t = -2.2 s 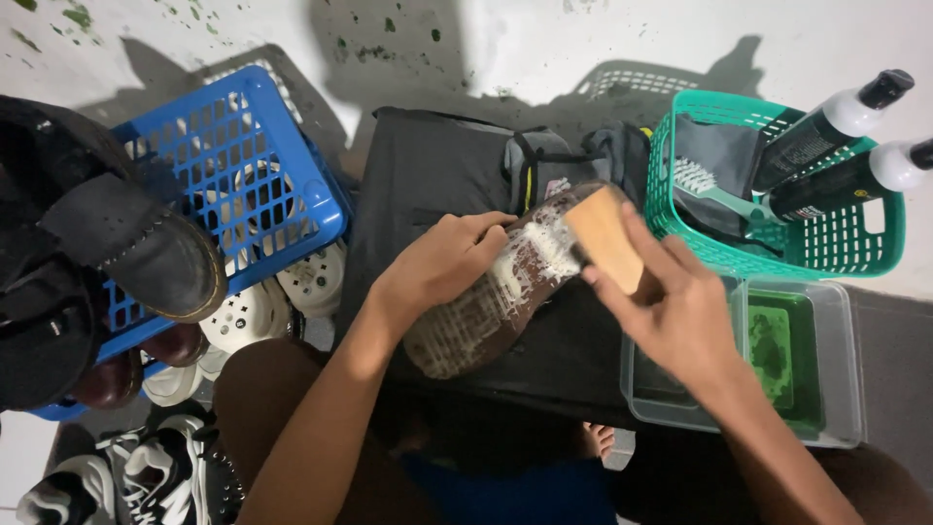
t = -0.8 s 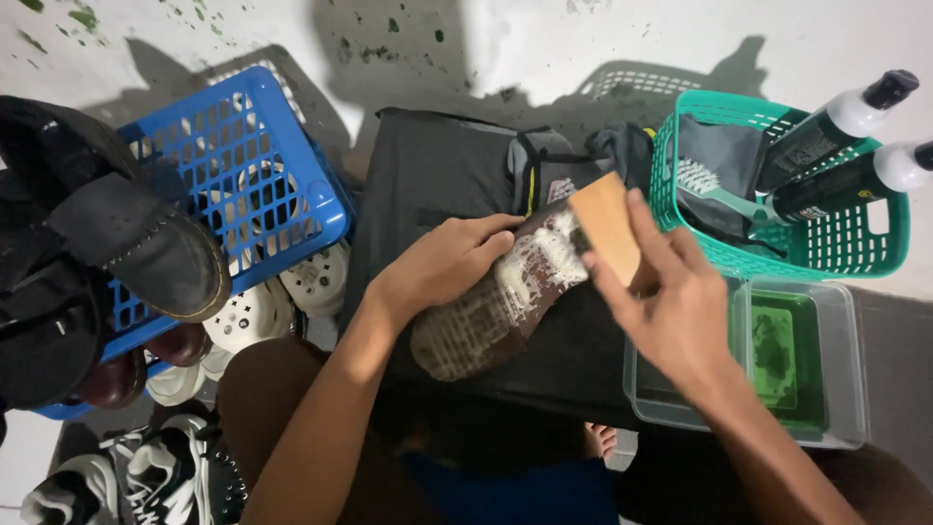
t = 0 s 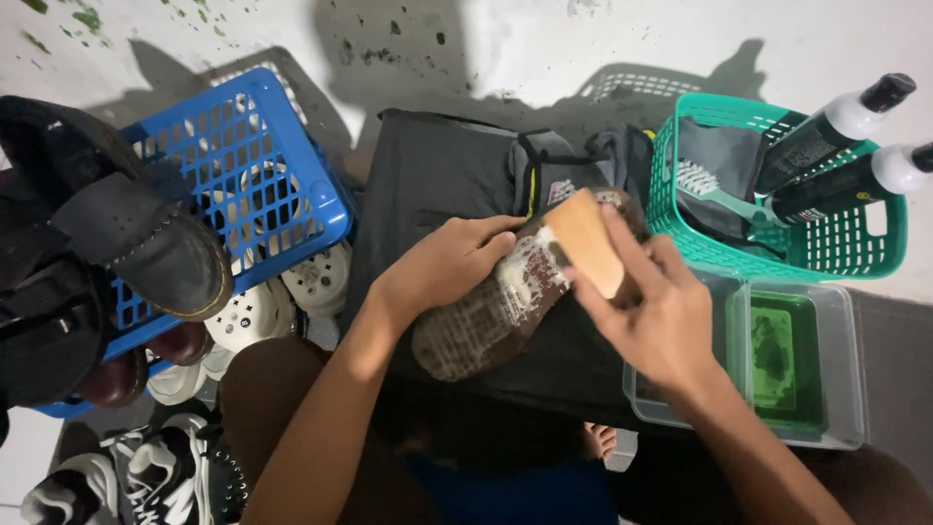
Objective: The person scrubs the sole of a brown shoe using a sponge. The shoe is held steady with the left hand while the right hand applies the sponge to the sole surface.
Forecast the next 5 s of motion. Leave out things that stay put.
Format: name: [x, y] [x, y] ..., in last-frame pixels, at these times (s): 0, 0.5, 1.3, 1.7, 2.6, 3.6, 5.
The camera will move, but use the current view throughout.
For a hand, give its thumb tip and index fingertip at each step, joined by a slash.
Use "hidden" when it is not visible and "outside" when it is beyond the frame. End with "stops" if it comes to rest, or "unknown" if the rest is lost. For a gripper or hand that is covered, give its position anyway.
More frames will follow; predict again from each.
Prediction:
wooden scrub brush: [589, 245] [591, 252] [626, 225] [580, 261] [622, 239] [621, 246] [645, 253]
right hand: [577, 277]/[609, 211] [582, 284]/[607, 219] [602, 262]/[646, 192] [567, 299]/[594, 231] [606, 272]/[651, 202] [605, 277]/[646, 208] [632, 283]/[669, 218]

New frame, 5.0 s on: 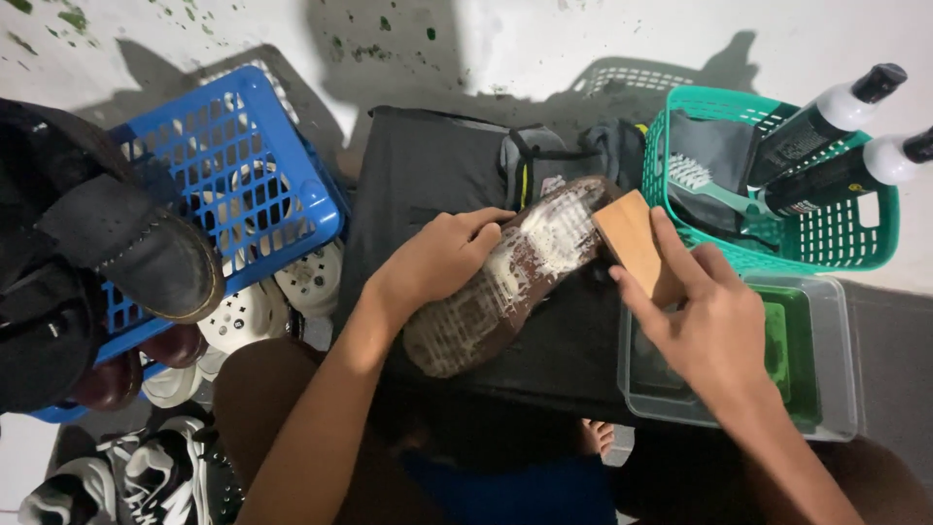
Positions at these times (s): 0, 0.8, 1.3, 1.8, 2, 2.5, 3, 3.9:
wooden scrub brush: [637, 248] [620, 268] [614, 270] [636, 259] [618, 273] [616, 272] [639, 256] [623, 264]
right hand: [624, 278]/[660, 213] [615, 312]/[638, 234] [604, 323]/[630, 244] [622, 301]/[657, 226] [610, 320]/[633, 240] [607, 318]/[634, 237] [631, 305]/[663, 223] [614, 302]/[645, 230]

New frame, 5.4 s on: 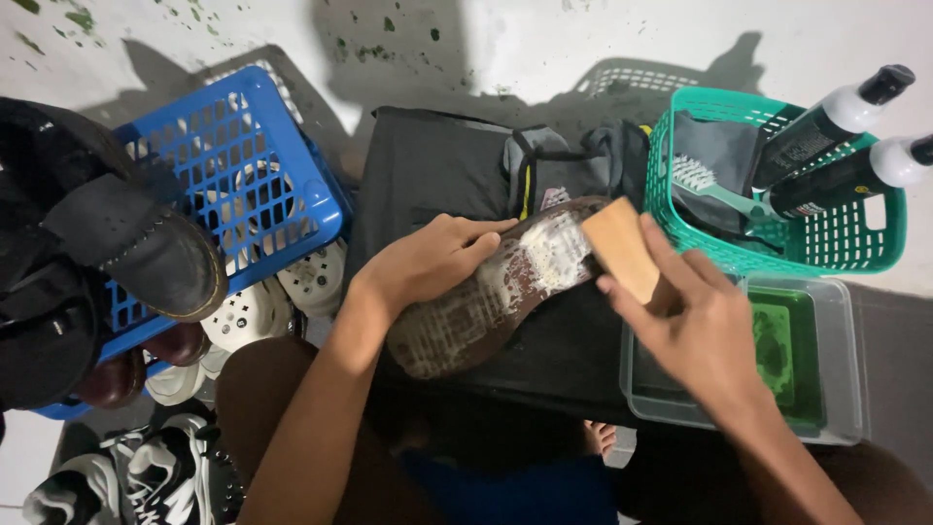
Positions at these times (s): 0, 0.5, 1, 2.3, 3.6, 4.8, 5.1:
wooden scrub brush: [625, 252] [613, 239] [616, 222] [590, 255] [619, 242] [588, 274] [604, 269]
right hand: [613, 291]/[650, 216] [593, 274]/[641, 201] [597, 252]/[642, 187] [581, 292]/[606, 221] [607, 279]/[642, 208] [576, 318]/[607, 244] [589, 316]/[626, 238]

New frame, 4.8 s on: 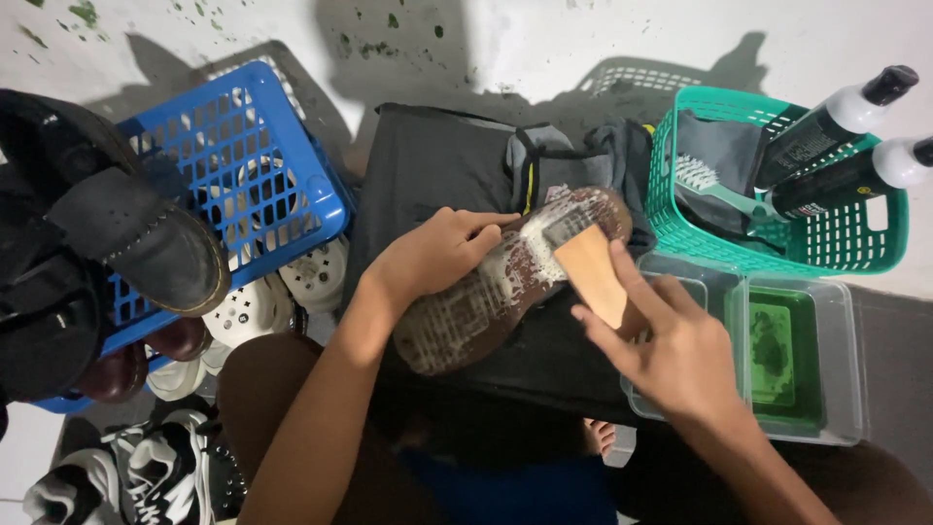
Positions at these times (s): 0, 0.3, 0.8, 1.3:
wooden scrub brush: [596, 277] [612, 272] [642, 265] [584, 291]
right hand: [583, 321]/[616, 247] [597, 319]/[635, 241] [619, 302]/[664, 230] [574, 327]/[602, 261]

